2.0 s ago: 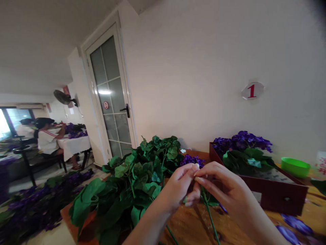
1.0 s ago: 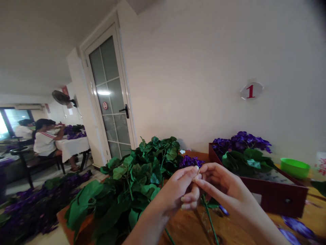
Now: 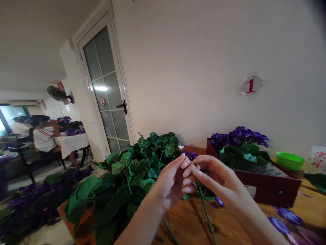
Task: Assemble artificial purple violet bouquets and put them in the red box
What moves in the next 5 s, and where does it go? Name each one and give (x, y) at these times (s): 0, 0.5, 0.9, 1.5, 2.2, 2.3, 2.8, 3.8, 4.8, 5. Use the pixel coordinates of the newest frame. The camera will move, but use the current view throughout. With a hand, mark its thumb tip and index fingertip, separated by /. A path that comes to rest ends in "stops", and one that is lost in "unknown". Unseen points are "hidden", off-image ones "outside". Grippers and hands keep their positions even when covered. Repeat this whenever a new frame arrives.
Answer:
left hand: (184, 154)/(183, 168) (185, 156)/(184, 171) (187, 158)/(185, 174) (190, 160)/(187, 176) (190, 156)/(192, 168) (190, 156)/(191, 168) (188, 157)/(189, 168) (187, 155)/(187, 167) (195, 152)/(195, 163) (198, 147)/(200, 159)
right hand: (194, 170)/(191, 164) (194, 172)/(193, 168) (196, 172)/(196, 171) (196, 172)/(196, 172) (186, 181)/(187, 180) (186, 181)/(187, 180) (186, 182)/(186, 180) (185, 183)/(185, 180) (192, 175)/(192, 174) (197, 172)/(197, 169)

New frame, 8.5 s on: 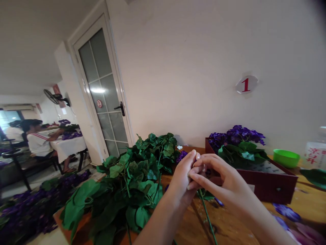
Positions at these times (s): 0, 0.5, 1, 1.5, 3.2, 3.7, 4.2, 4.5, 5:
left hand: (197, 149)/(198, 162) (198, 151)/(197, 163) (198, 151)/(198, 165) (202, 149)/(198, 164) (195, 145)/(196, 158) (194, 153)/(196, 162) (190, 151)/(190, 165) (191, 151)/(187, 168) (200, 157)/(203, 161)
right hand: (193, 172)/(193, 167) (193, 171)/(193, 167) (193, 171)/(194, 169) (195, 172)/(194, 166) (194, 175)/(191, 170) (192, 171)/(199, 181) (200, 168)/(202, 172) (206, 162)/(207, 163) (208, 159)/(203, 159)

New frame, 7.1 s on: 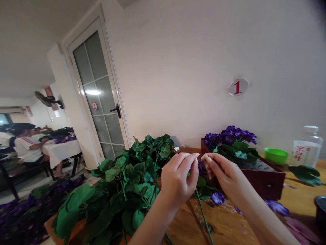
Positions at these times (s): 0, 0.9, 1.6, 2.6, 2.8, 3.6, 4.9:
left hand: (195, 165)/(200, 155) (194, 162)/(194, 150) (195, 163)/(194, 148) (196, 164)/(191, 145) (193, 164)/(193, 148) (202, 169)/(204, 152) (194, 166)/(196, 159)
right hand: (205, 158)/(203, 164) (201, 157)/(198, 159) (201, 161)/(198, 160) (202, 163)/(199, 163) (201, 165)/(200, 166) (204, 162)/(203, 166) (201, 164)/(197, 167)

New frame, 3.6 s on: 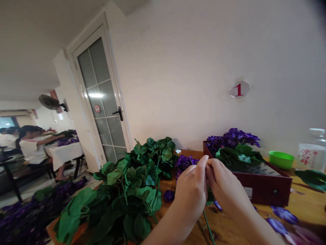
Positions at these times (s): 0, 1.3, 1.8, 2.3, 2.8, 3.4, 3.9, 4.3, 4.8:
left hand: (205, 174)/(207, 156) (196, 170)/(198, 163) (197, 169)/(200, 163) (197, 169)/(199, 157) (197, 165)/(194, 153) (194, 168)/(197, 154) (198, 168)/(200, 157) (199, 168)/(200, 160) (198, 168)/(200, 162)
right hand: (207, 166)/(206, 171) (203, 168)/(200, 171) (204, 167)/(198, 168) (203, 169)/(201, 170) (202, 164)/(199, 164) (201, 168)/(198, 168) (201, 167)/(199, 167) (201, 167)/(200, 167) (202, 164)/(200, 164)

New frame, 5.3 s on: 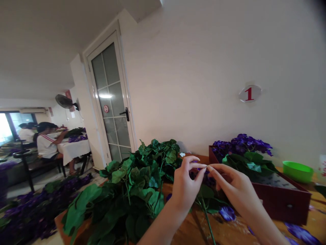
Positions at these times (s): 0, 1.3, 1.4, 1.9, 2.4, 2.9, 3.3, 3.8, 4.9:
left hand: (205, 170)/(201, 161) (205, 173)/(206, 162) (205, 173)/(206, 161) (203, 170)/(202, 158) (204, 170)/(197, 153) (204, 174)/(207, 162) (205, 174)/(208, 161) (205, 167)/(194, 154) (201, 161)/(192, 158)
right hand: (210, 168)/(207, 168) (208, 172)/(206, 173) (208, 172)/(207, 174) (207, 168)/(204, 170) (207, 169)/(205, 170) (208, 169)/(205, 171) (206, 169)/(204, 170) (208, 167)/(205, 168) (205, 168)/(203, 175)

